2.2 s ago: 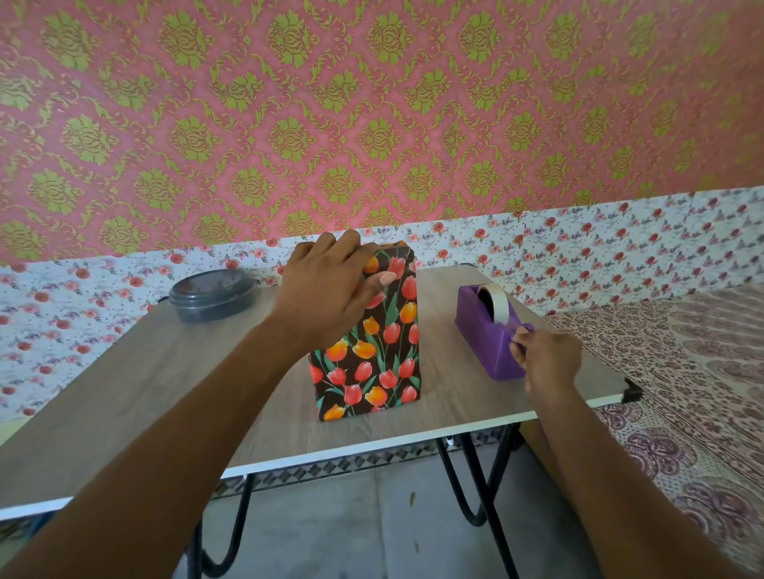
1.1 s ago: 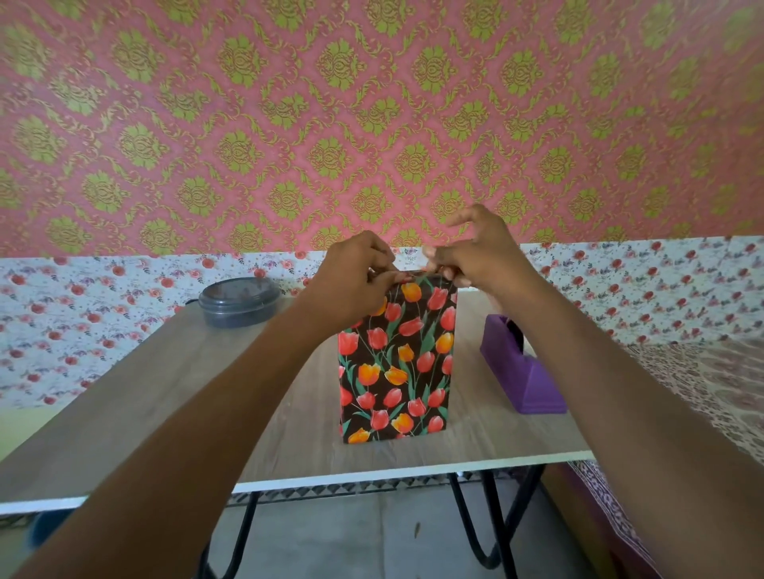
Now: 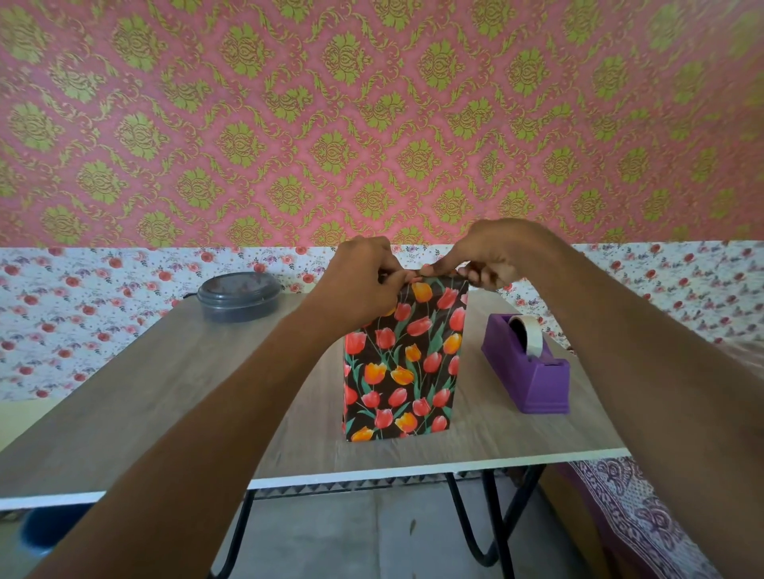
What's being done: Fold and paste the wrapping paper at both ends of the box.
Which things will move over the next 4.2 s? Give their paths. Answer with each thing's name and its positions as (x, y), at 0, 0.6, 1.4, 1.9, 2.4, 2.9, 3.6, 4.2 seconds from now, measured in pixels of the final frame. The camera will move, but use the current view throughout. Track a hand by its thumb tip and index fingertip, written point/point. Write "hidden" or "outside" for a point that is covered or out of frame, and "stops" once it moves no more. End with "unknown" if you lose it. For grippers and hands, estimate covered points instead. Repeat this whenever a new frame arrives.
left hand: (405, 271)/(395, 284) (406, 268)/(394, 289) (401, 270)/(391, 289) (405, 270)/(393, 289) (406, 268)/(391, 289) (408, 269)/(392, 288) (389, 265)/(388, 262) (358, 264)/(363, 269)
right hand: (424, 275)/(448, 279) (521, 348)/(545, 358) (533, 365)/(549, 362) (532, 358)/(559, 363) (557, 371)/(562, 374) (546, 391)/(542, 391) (430, 234)/(436, 208) (390, 258)/(409, 244)

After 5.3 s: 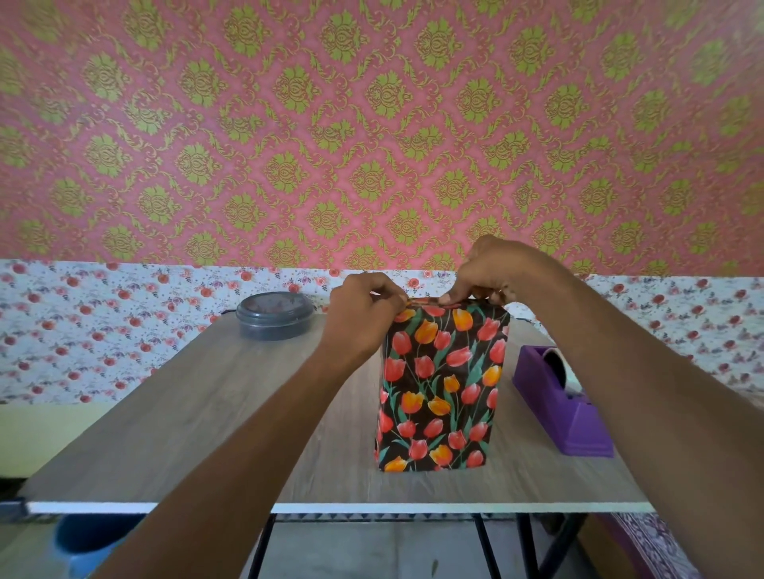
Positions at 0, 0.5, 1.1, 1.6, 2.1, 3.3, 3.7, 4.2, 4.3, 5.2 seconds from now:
box wrapped in tulip-print paper: (441, 386) (441, 385) (390, 357) (392, 326) (432, 355) (450, 369) (447, 368) (455, 365) stops
left hand: (396, 292)/(406, 298) (433, 302)/(404, 320) (342, 302)/(323, 308) (331, 359)/(336, 366) (373, 404)/(387, 429) (434, 270)/(428, 277) (415, 231)/(424, 230) (436, 278)/(432, 271) (431, 277)/(427, 268) (448, 288)/(451, 271)
right hand: (437, 301)/(463, 287) (485, 285)/(515, 296) (496, 357)/(479, 373) (463, 373)/(451, 356) (454, 363)/(459, 342) (462, 391)/(470, 367) stops

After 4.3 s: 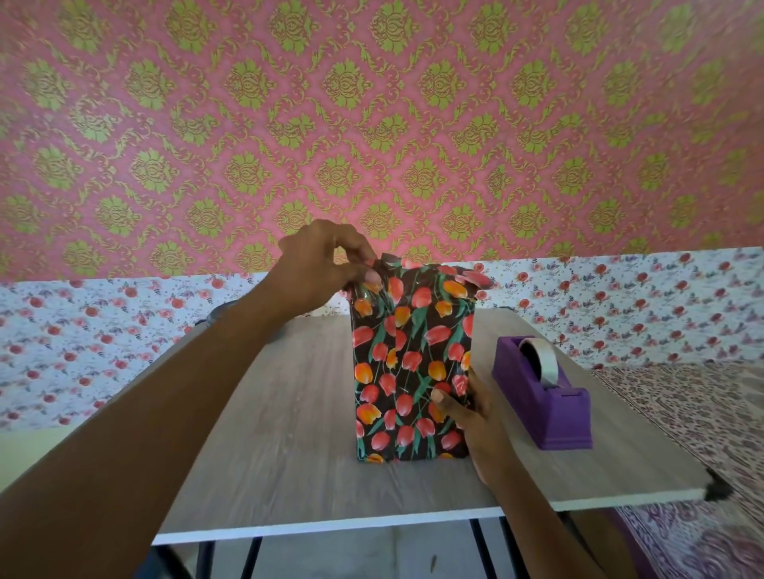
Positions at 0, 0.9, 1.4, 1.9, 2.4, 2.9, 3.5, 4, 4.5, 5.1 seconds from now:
left hand: (380, 276)/(375, 267) (398, 287)/(401, 268) (401, 271)/(414, 263) (440, 262)/(434, 277) (460, 252)/(462, 257) (408, 209)/(401, 232) (382, 262)/(390, 268) (349, 236)/(385, 249) (335, 265)/(376, 266) (344, 247)/(351, 245)

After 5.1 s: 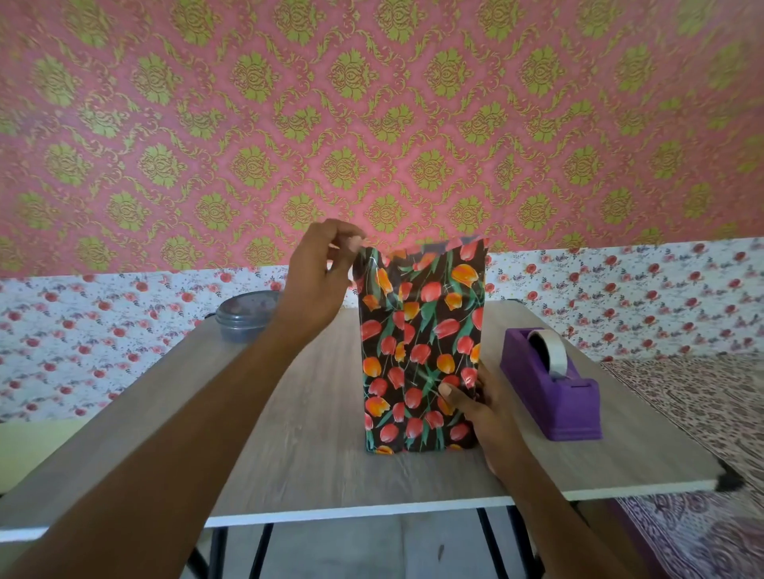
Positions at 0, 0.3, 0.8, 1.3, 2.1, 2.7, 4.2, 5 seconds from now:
left hand: (351, 238)/(358, 236) (363, 239)/(369, 252) (387, 247)/(390, 239) (338, 235)/(344, 233) (387, 288)/(418, 277) (395, 283)/(416, 281) (387, 275)/(410, 280) (377, 265)/(405, 298)
right hand: (441, 384)/(449, 358) (439, 384)/(450, 357) (439, 386)/(447, 358) (440, 386)/(448, 358) (441, 385)/(449, 358) (446, 364)/(489, 323) (421, 311)/(411, 314) (397, 293)/(396, 290)

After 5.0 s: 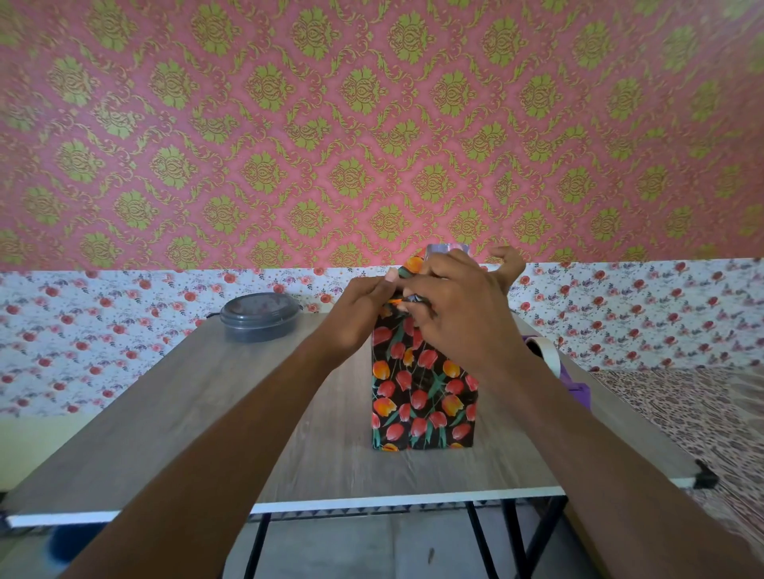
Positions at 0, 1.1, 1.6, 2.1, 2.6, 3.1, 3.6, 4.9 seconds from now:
left hand: (393, 271)/(417, 303) (396, 274)/(423, 290) (394, 273)/(421, 290) (408, 286)/(422, 285) (413, 294)/(417, 292) stops
right hand: (412, 297)/(411, 294) (422, 309)/(426, 282) (417, 305)/(418, 302) (439, 303)/(431, 286) (461, 310)/(470, 273) (527, 371)/(568, 359) (528, 379)/(564, 389) (570, 417)/(570, 423)

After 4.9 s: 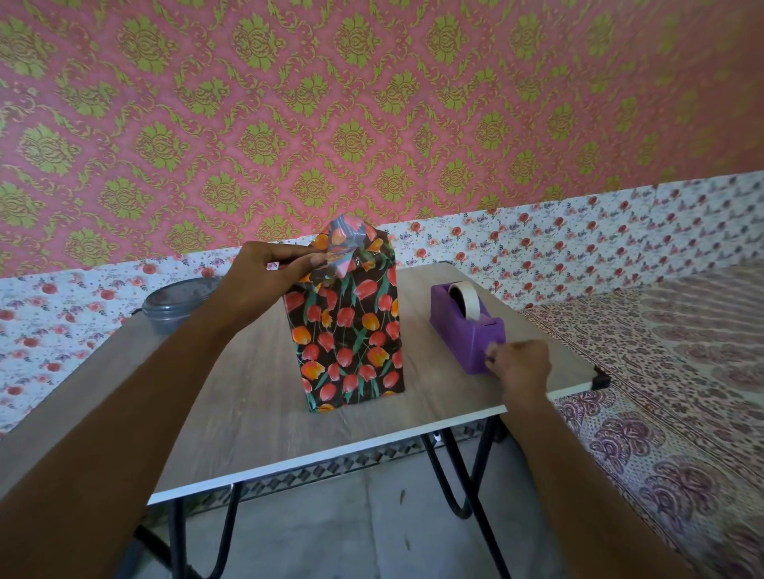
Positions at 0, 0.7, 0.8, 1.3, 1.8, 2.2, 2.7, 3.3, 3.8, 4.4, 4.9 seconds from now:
left hand: (320, 254)/(322, 248) (319, 260)/(322, 248) (319, 262)/(322, 250) (320, 264)/(321, 250) (321, 266)/(321, 252) (320, 267)/(320, 250) (319, 265)/(325, 248) (319, 259)/(333, 257) (359, 176)/(348, 222) (364, 237)/(340, 230) (363, 230)/(350, 224)
right hand: (489, 349)/(490, 355) (426, 261)/(418, 248) (400, 232)/(399, 204) (335, 238)/(339, 203) (340, 248)/(345, 222) (330, 245)/(343, 226) (337, 232)/(348, 203) (372, 232)/(394, 232) (368, 265)/(382, 236) (375, 273)/(384, 250) (373, 273)/(384, 253)

